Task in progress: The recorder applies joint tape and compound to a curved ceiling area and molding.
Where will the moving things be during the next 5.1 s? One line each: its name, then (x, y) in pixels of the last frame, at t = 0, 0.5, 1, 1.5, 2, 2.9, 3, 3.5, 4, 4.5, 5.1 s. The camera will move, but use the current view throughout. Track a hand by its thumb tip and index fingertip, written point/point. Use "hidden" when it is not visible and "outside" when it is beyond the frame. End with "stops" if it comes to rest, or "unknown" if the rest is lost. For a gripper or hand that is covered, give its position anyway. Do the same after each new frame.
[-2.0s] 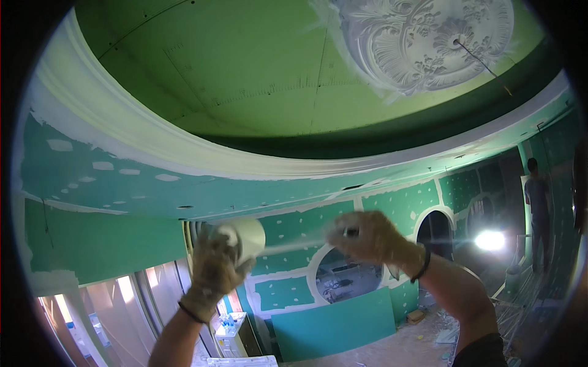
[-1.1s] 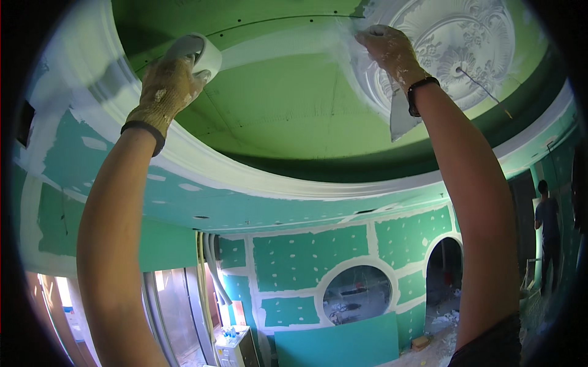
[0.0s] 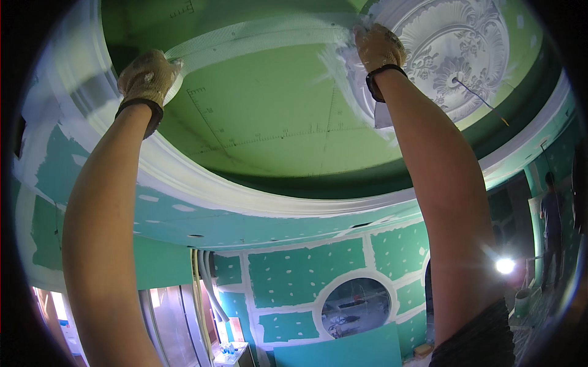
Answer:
roll of white mesh joint tape: (168, 81) (170, 84) (168, 85) (174, 81) (174, 83) (173, 86) (175, 84) (180, 84) (172, 87) (164, 92) (172, 91)
wide metal putty knife: (380, 101) (380, 100) (365, 99) (347, 101) (342, 104) (368, 110) (375, 112) (394, 135) (404, 189) (309, 130) (288, 40)
left hand: (178, 63)/(158, 64) (177, 65)/(157, 67) (178, 65)/(156, 69) (182, 62)/(162, 65) (181, 66)/(164, 69) (180, 64)/(163, 66) (182, 62)/(164, 65) (189, 64)/(170, 67) (179, 67)/(162, 64) (173, 74)/(155, 75) (183, 69)/(164, 68)
right hand: (355, 28)/(370, 33) (358, 30)/(374, 34) (340, 32)/(359, 34) (317, 26)/(351, 32) (315, 27)/(356, 26) (348, 46)/(353, 39) (356, 48)/(362, 44) (409, 86)/(408, 86) (424, 210)/(413, 212) (287, 144)/(277, 148) (260, 44)/(247, 50)

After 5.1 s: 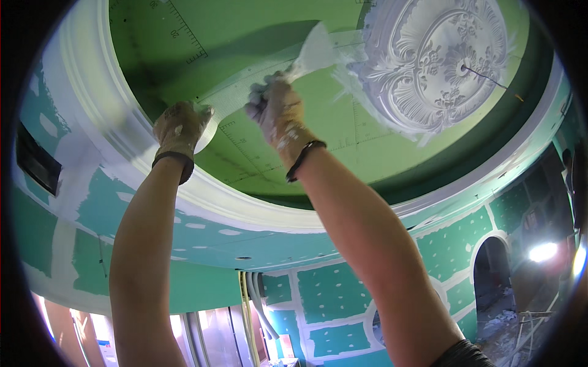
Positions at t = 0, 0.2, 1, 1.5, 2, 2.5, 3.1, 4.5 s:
roll of white mesh joint tape: (203, 128) (205, 127) (201, 129) (202, 123) (200, 134) (203, 137) (190, 146) (236, 186)
wide metal putty knife: (298, 66) (327, 57) (329, 60) (330, 58) (332, 58) (341, 63) (327, 93) (288, 284)
left hand: (209, 108)/(191, 108) (210, 110)/(191, 110) (204, 108)/(187, 116) (201, 102)/(187, 112) (202, 92)/(182, 104) (196, 107)/(185, 117) (172, 120)/(164, 122) (249, 166)/(236, 167)
right hand: (274, 75)/(263, 83) (305, 63)/(293, 68) (307, 65)/(295, 71) (306, 63)/(295, 72) (309, 66)/(303, 74) (324, 72)/(317, 79) (317, 108)/(303, 123) (306, 295)/(295, 315)

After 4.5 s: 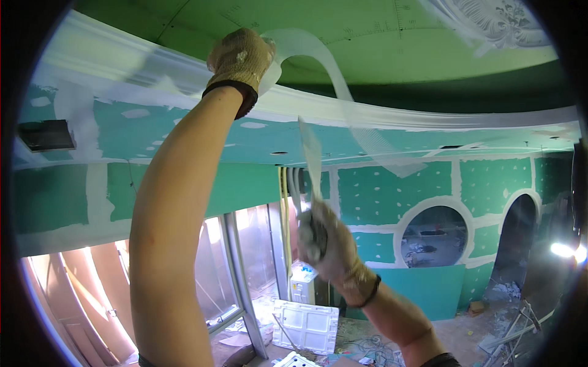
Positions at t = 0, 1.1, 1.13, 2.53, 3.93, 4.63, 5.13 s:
roll of white mesh joint tape: (266, 72) (224, 36) (227, 36) (216, 28) (223, 18) (220, 19) (227, 16)
wide metal putty knife: (314, 183) outside outside outside outside outside outside
left hand: (278, 49)/(265, 52) (226, 10)/(208, 22) (226, 7)/(209, 20) (216, 0)/(197, 19) outside/(202, 10) outside/(198, 9) outside/(207, 3)
right hand: (333, 200)/(316, 223) outside outside outside outside outside outside

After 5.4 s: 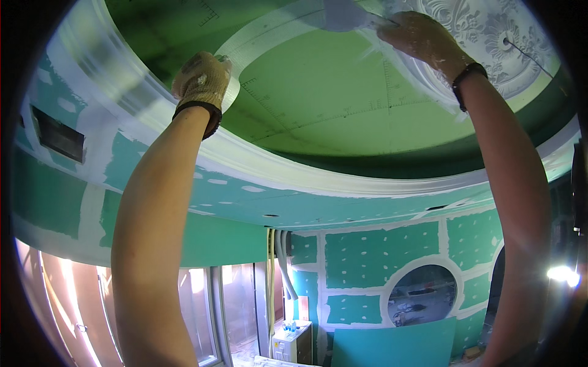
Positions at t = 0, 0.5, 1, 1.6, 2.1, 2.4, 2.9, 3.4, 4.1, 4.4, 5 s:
roll of white mesh joint tape: (226, 86) (223, 93) (228, 93) (229, 89) (237, 82) (236, 82) (212, 91) (206, 113) (180, 173) (177, 183) (159, 262)
wide metal putty knife: (358, 17) (411, 17) (386, 25) (312, 24) (278, 37) (272, 39) (271, 42) (277, 41) (271, 47) (269, 53) (272, 44)
left hand: (226, 62)/(208, 70) (224, 67)/(205, 77) (227, 65)/(207, 72) (223, 65)/(206, 72) (236, 57)/(220, 70) (238, 59)/(218, 68) (222, 97)/(205, 85) (214, 125)/(200, 109) (181, 196)/(163, 189) (177, 204)/(162, 196) (165, 282)/(158, 274)
right hand: (393, 39)/(389, 31) (445, 40)/(438, 33) (425, 42)/(427, 38) (344, 21)/(354, 19) (306, 34)/(322, 31) (302, 38)/(314, 33) (306, 34)/(321, 35) (318, 30)/(325, 31) (317, 32)/(325, 30) (317, 34)/(328, 32) (313, 23)/(316, 27)

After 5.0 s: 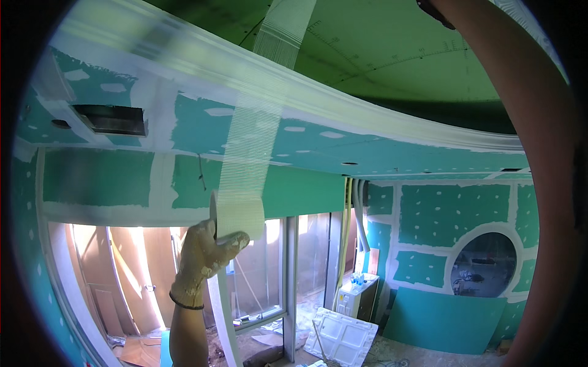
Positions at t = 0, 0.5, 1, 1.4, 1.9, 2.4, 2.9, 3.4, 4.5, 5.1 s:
roll of white mesh joint tape: (237, 216) (249, 223) (263, 215) (258, 212) (255, 220) (256, 224) (219, 206) (200, 199) (212, 203) (180, 198)
left hand: (243, 236)/(236, 228) (249, 244)/(242, 229) (267, 229)/(256, 220) (262, 227)/(256, 219) (256, 234)/(253, 226) (257, 233)/(257, 230) (221, 214)/(216, 211) (199, 208)/(194, 207) (208, 208)/(206, 208) (180, 202)/(173, 203)

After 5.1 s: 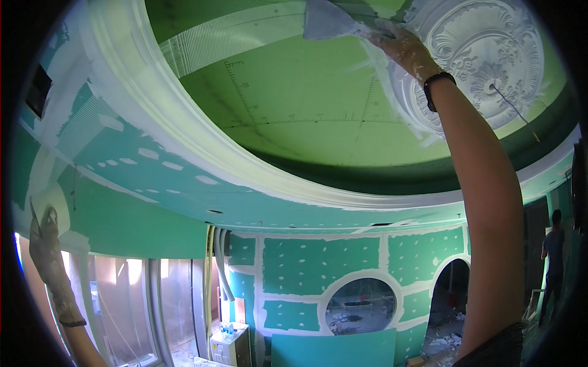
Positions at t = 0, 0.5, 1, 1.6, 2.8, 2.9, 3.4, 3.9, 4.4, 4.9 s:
roll of white mesh joint tape: (50, 211) (51, 214) (49, 213) (55, 213) (224, 240) (233, 199) (296, 122) (254, 67) (253, 63) (251, 62)
wide metal putty knife: (345, 25) (349, 24) (349, 22) (353, 25) (357, 26) (356, 25) (354, 23) (347, 24) (354, 26) (402, 32)
left hand: (49, 217)/(43, 215) (53, 233)/(49, 223) (52, 230)/(46, 216) (56, 226)/(50, 213) (234, 229)/(213, 186) (270, 217)/(260, 152) (330, 135)/(340, 86) (284, 78)/(298, 26) (278, 53)/(274, 22) (278, 49)/(282, 27)
right hand: (372, 37)/(380, 23) (370, 37)/(384, 23) (373, 35)/(383, 20) (381, 40)/(384, 21) (385, 38)/(389, 30) (379, 49)/(380, 33) (391, 45)/(375, 34) (380, 37)/(385, 36) (380, 35)/(385, 32) (430, 47)/(428, 44)

